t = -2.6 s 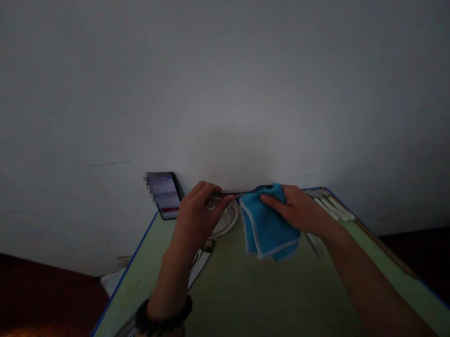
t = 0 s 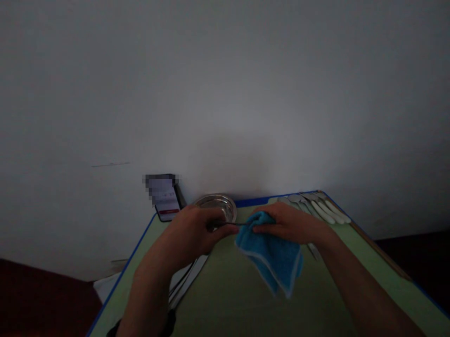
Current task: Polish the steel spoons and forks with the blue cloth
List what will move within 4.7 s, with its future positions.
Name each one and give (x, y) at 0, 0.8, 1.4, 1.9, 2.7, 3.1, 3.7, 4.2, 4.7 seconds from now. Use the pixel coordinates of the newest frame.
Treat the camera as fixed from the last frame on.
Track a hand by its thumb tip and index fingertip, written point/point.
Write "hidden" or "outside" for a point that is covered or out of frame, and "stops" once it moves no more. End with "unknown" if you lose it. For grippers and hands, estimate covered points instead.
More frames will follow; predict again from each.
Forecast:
blue cloth: (271, 254) (254, 239) (252, 235) (248, 210) (273, 254) (275, 255) (273, 258) (287, 262) (269, 258)
steel spoon: (238, 224) (225, 213) (224, 214) (227, 202) (232, 225) (236, 226) (244, 227) (241, 233) (242, 226)
left hand: (237, 227)/(221, 237) (223, 214)/(217, 228) (222, 212)/(208, 230) (236, 207)/(229, 218) (226, 228)/(211, 243) (224, 219)/(213, 245) (243, 222)/(238, 238) (229, 234)/(225, 258) (240, 226)/(230, 250)
right hand: (254, 230)/(252, 231) (248, 212)/(250, 217) (246, 203)/(249, 208) (261, 194)/(251, 200) (264, 227)/(250, 220) (256, 227)/(252, 224) (250, 235)/(246, 233) (259, 239)/(256, 235) (250, 233)/(249, 232)

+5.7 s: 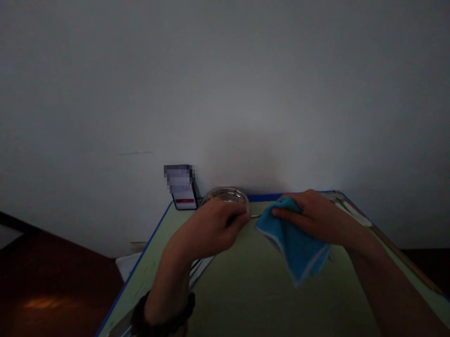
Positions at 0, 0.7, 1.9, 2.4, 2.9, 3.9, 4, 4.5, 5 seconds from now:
blue cloth: (294, 241) (269, 206) (285, 242) (267, 227) (282, 242) (269, 257) stops
steel spoon: (255, 216) (250, 198) (250, 215) (244, 205) (236, 207) (270, 223) (274, 231) (277, 234) (309, 229)
left hand: (249, 217)/(238, 232) (252, 203)/(244, 217) (242, 220)/(230, 233) (244, 208)/(235, 223) (225, 207)/(219, 219) (257, 210)/(255, 212) (261, 210)/(261, 206) (251, 197)/(253, 196) (267, 218)/(266, 216)
right hand: (273, 211)/(287, 219) (274, 182)/(278, 199) (271, 218)/(269, 216) (261, 197)/(271, 212) (275, 217)/(269, 214) (269, 211)/(276, 222) (265, 222)/(275, 233) (273, 232)/(277, 235) (300, 223)/(310, 231)

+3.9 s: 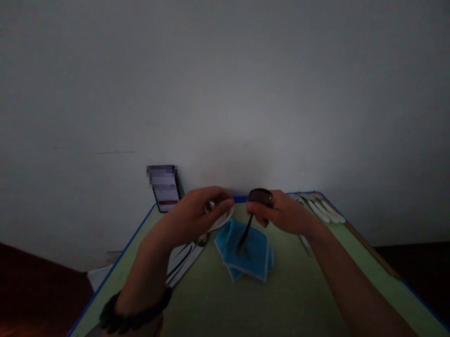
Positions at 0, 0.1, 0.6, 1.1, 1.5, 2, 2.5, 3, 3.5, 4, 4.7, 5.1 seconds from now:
blue cloth: (246, 252) (246, 252) (246, 252) (246, 252) (246, 252) (246, 252) (246, 252) (246, 252) (256, 238) (231, 239) (233, 238) (272, 196)
steel spoon: (250, 220) (254, 227) (256, 230) (291, 228) (282, 225) (287, 226) stops
round-bowled steel spoon: hidden hidden hidden hidden hidden hidden hidden hidden hidden hidden (145, 220) (203, 207)
left hand: (235, 206)/(235, 209) (239, 206)/(240, 203) (230, 194)/(233, 193) (248, 216)/(248, 215) (257, 231)/(255, 230) (286, 236)/(283, 212) (296, 233)/(288, 210) (295, 231)/(288, 208) (247, 235)/(241, 234) (173, 248)/(172, 245) (144, 229)/(140, 239) (195, 217)/(196, 223)
right hand: (247, 207)/(255, 219) (244, 218)/(253, 228) (250, 227)/(255, 231) (281, 222)/(290, 229) (273, 215)/(273, 211) (306, 232)/(298, 223) (303, 230)/(295, 219) (302, 230)/(297, 219) (274, 248)/(269, 232) (245, 248)/(244, 231) (245, 249)/(246, 235) (285, 180)/(287, 193)

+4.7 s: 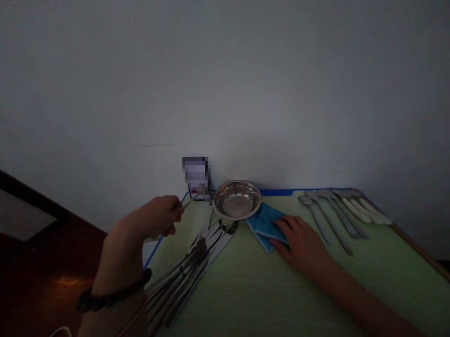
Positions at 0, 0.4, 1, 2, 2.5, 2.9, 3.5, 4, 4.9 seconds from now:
blue cloth: (266, 226) (305, 186) (305, 186) (301, 228) (289, 191) (285, 176) (301, 175) (290, 201) (282, 199)
round-bowled steel spoon: (186, 203) (240, 193) (255, 190) (277, 196) (274, 181) (269, 172) (276, 170) (268, 190) (267, 197)
left hand: (185, 211)/(182, 218) (234, 201)/(232, 208) (248, 196)/(250, 201) (274, 194)/(261, 207) (278, 186)/(268, 193) (272, 182)/(268, 190) (277, 184)/(278, 187) (264, 196)/(264, 210) (264, 200)/(262, 216)
right hand: (275, 238)/(274, 225) (324, 170)/(325, 184) (330, 156)/(323, 171) (301, 199)/(302, 205) (313, 153)/(303, 154) (305, 166)/(306, 138) (316, 165)/(314, 151) (299, 175)/(294, 183) (291, 198)/(286, 164)

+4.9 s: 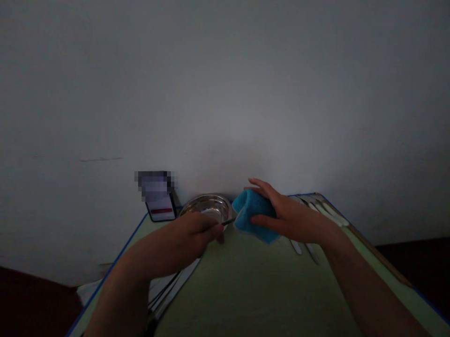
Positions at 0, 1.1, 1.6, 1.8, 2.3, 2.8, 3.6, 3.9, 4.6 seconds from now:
blue cloth: (254, 213) (268, 209) (246, 235) (253, 227) (264, 215) (260, 244) (260, 217) (263, 223) (267, 216)
round-bowled steel spoon: (229, 221) (216, 219) (223, 221) (226, 216) (231, 211) (241, 226) (227, 210) (234, 213) (231, 206)
left hand: (224, 227)/(224, 245) (211, 227)/(212, 242) (219, 229)/(217, 248) (219, 226)/(217, 247) (223, 223)/(222, 235) (237, 226)/(226, 242) (222, 209)/(218, 230) (224, 216)/(219, 233) (222, 208)/(221, 222)
right hand: (254, 219)/(249, 180) (278, 195)/(263, 199) (240, 215)/(243, 201) (244, 208)/(252, 217) (267, 209)/(254, 193) (252, 235)/(245, 226) (257, 207)/(246, 199) (261, 213)/(256, 199) (263, 194)/(257, 183)

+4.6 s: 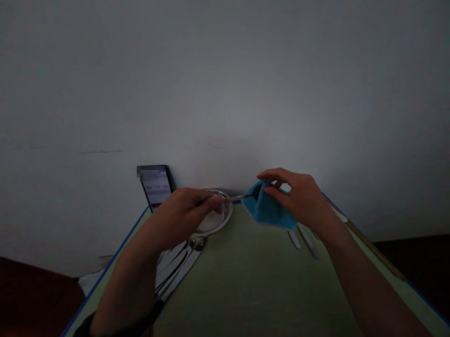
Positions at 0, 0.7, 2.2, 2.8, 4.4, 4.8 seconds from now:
blue cloth: (268, 209) (260, 207) (265, 182) (275, 181) (283, 230) (276, 216)
round-bowled steel spoon: (232, 198) (232, 203) (242, 192) (257, 212) (233, 211) (226, 195)
left hand: (223, 200)/(222, 214) (224, 204)/(223, 218) (241, 193)/(239, 212) (255, 225)/(247, 251) (208, 212)/(199, 230) (201, 207)/(193, 227)
right hand: (265, 187)/(258, 177) (262, 195)/(250, 182) (273, 169)/(267, 176) (287, 169)/(279, 168) (271, 215)/(272, 218) (269, 196)/(265, 200)

